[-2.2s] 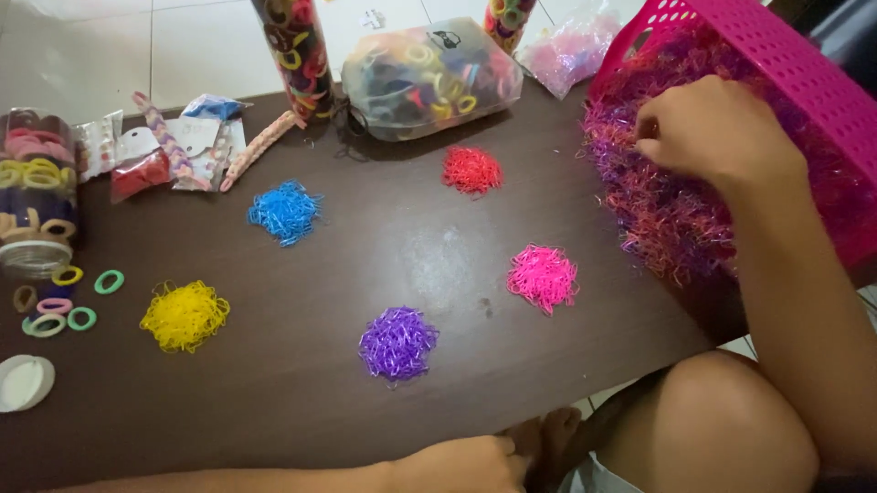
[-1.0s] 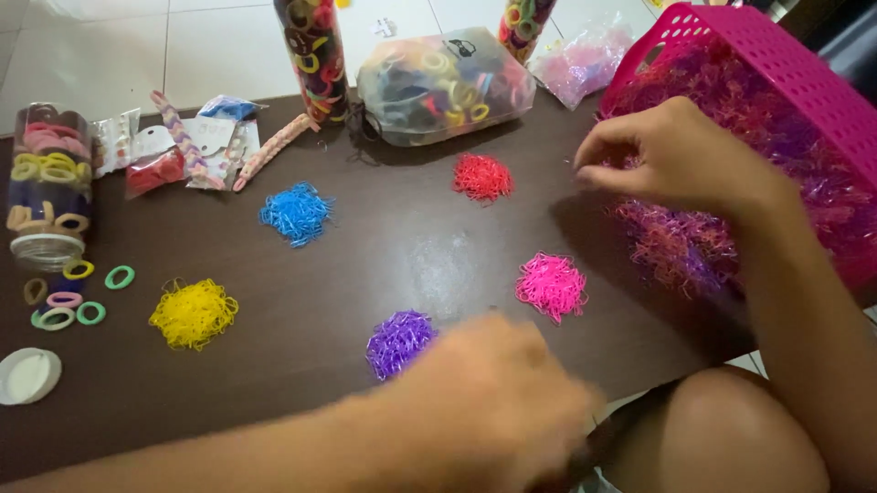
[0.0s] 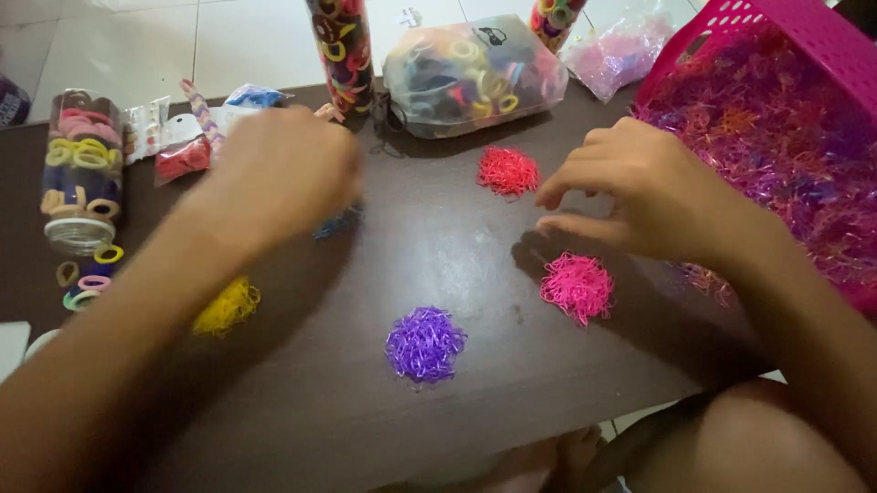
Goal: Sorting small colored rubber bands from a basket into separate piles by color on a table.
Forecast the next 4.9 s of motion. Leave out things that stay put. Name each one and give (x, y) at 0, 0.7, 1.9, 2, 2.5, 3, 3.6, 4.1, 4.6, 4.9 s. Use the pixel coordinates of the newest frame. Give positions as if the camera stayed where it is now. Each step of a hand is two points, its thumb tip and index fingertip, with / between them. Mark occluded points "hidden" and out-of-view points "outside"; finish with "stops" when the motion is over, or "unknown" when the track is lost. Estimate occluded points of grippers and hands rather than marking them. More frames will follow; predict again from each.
left hand: (334, 174)/(318, 177) (338, 155)/(353, 122) (456, 251)/(435, 240) stops
right hand: (548, 229)/(552, 207) (552, 223)/(545, 203) (642, 155)/(635, 124) (647, 137)/(638, 125) (647, 120)/(646, 106) (649, 120)/(651, 110) (639, 112)/(643, 93) (628, 113)/(627, 100) (625, 117)/(630, 99) (549, 146)/(552, 142)

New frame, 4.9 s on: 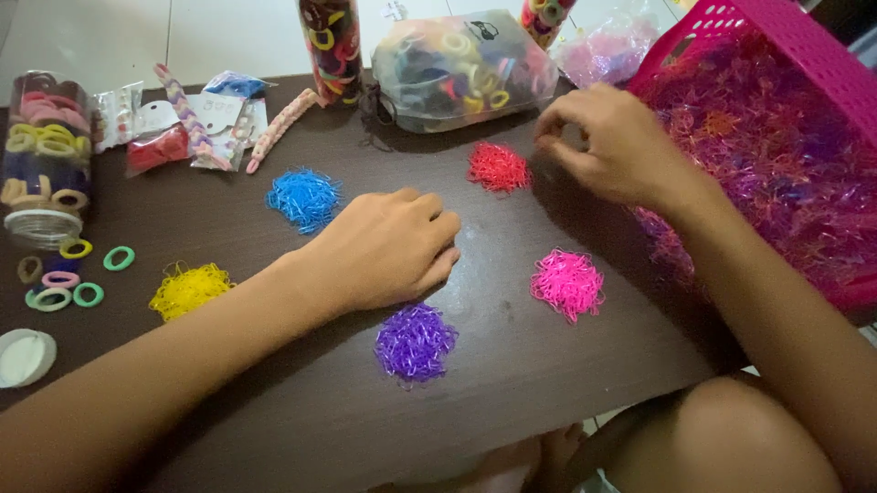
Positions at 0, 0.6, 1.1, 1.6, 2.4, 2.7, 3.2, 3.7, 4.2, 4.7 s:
small pink rubber band: hidden hidden hidden hidden (547, 218) (537, 242) hidden hidden hidden hidden
left hand: (455, 250)/(436, 238) (452, 250)/(434, 236) (454, 250)/(437, 235) (451, 249)/(434, 236) (452, 248)/(435, 233) (451, 246)/(432, 231) (467, 265)/(430, 240) (467, 267)/(430, 242) (453, 246)/(430, 236) (456, 253)/(425, 242)
right hand: (545, 143)/(548, 139) (616, 124)/(601, 115) (596, 148)/(608, 136) (654, 154)/(640, 139) (579, 213)/(557, 209) (594, 254)/(544, 235) (645, 198)/(605, 182) (614, 144)/(618, 124) (570, 177)/(573, 161) (633, 149)/(628, 128)

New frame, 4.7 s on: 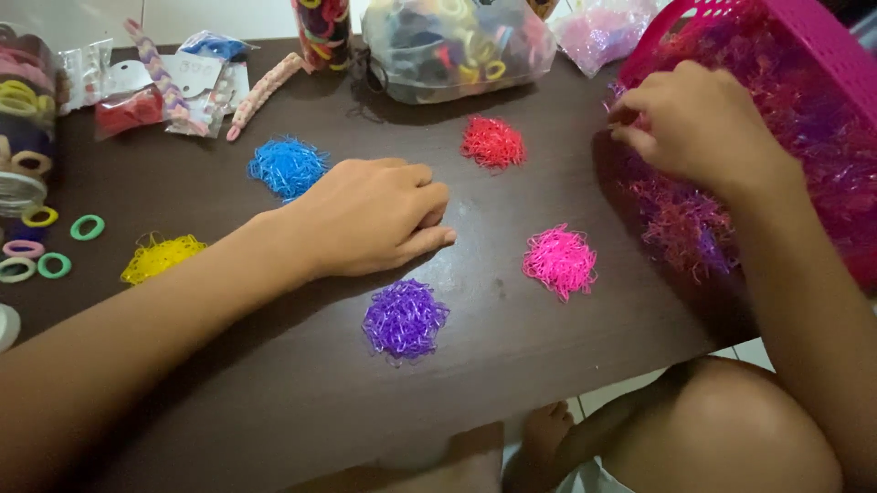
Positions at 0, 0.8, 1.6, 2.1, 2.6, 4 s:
left hand: (447, 234)/(415, 223) (442, 234)/(416, 218) (442, 249)/(433, 242) (454, 313)/(436, 290) (462, 312)/(434, 288) (329, 171)/(329, 165)
right hand: (626, 133)/(621, 112) (487, 243)/(478, 230) (596, 97)/(592, 81) (667, 98)/(646, 89) (611, 124)/(617, 102) (569, 193)/(559, 166)

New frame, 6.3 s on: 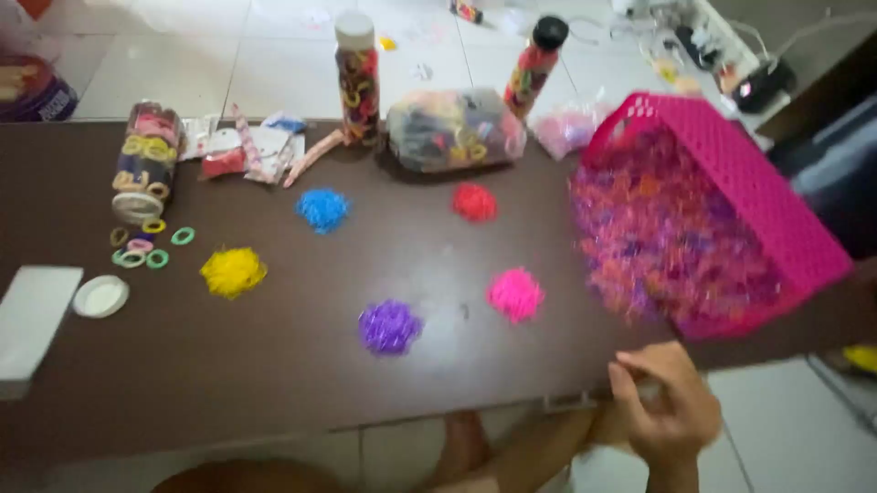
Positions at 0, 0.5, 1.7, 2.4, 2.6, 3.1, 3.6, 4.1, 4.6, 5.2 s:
small blue rubber band: hidden hidden hidden hidden hidden hidden (520, 159) (421, 223) (419, 230) (353, 157)
right hand: (615, 360)/(624, 353) (607, 211)/(603, 186) (572, 149)/(564, 135) (567, 155)/(566, 142) (569, 160)/(569, 149) (568, 154)/(567, 143) (530, 167)/(529, 153) (432, 220)/(424, 217) (431, 228)/(423, 223) (570, 150)/(567, 140)

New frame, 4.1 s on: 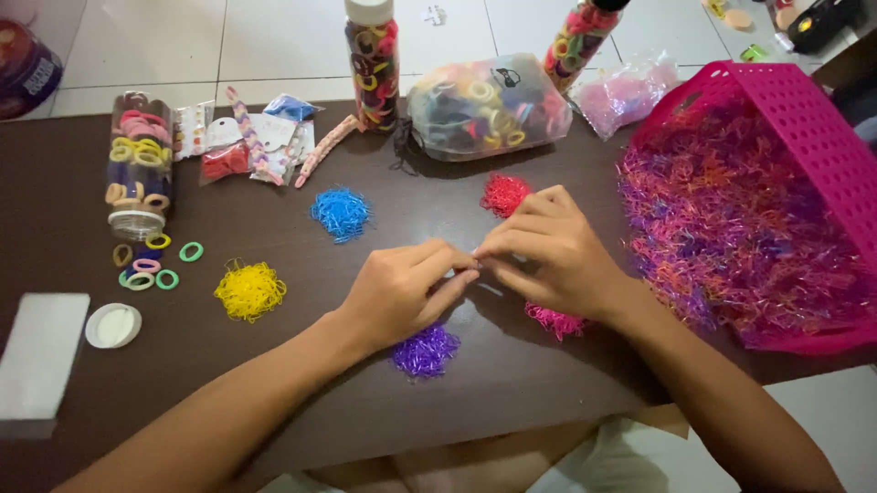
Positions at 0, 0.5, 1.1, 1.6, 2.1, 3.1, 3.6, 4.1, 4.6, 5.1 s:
small blue rubber band: (477, 262) (474, 270) (401, 186) (386, 177) hidden hidden hidden hidden hidden hidden
left hand: (469, 273)/(474, 261) (471, 276)/(469, 269) (385, 192)/(385, 190) (367, 175)/(366, 180) (326, 186)/(311, 181) (339, 187)/(320, 187) (342, 189)/(322, 186) (341, 187)/(322, 187) (343, 190)/(325, 186) (346, 197)/(330, 190)
right hand: (488, 256)/(480, 256) (487, 265)/(479, 262) (655, 158)/(651, 146) (652, 173)/(653, 159) (649, 156)/(645, 146) (634, 156)/(626, 150) (632, 168)/(621, 160) (615, 163)/(614, 152) (598, 172)/(599, 159) (564, 190)/(564, 181)

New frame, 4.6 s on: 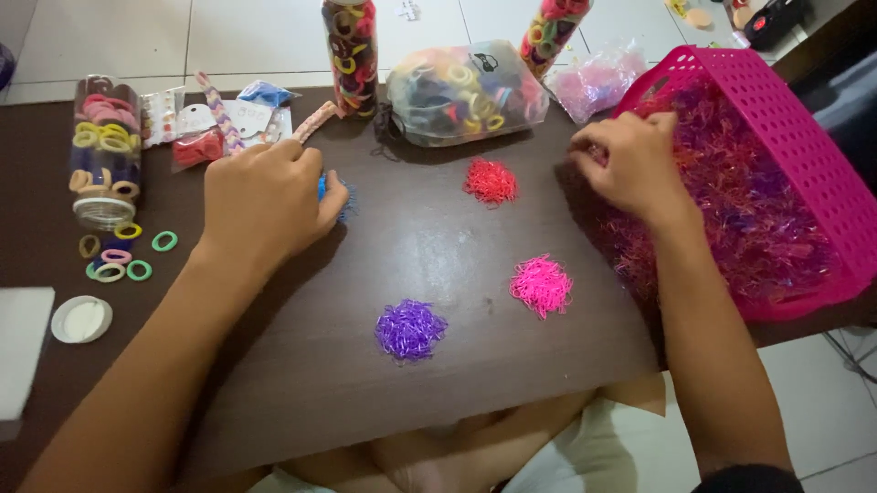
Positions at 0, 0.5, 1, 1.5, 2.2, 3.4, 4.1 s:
left hand: (325, 177)/(306, 173) (328, 184)/(311, 177) (332, 185)/(312, 181) (331, 186)/(311, 182) (414, 260)/(409, 252) (408, 267)/(405, 258) (415, 261)/(411, 251)
right hand: (573, 161)/(574, 148) (542, 177)/(542, 168) (497, 206)/(498, 145) (464, 198)/(461, 174) (626, 161)/(619, 146) (581, 174)/(578, 162) (559, 196)/(551, 188)

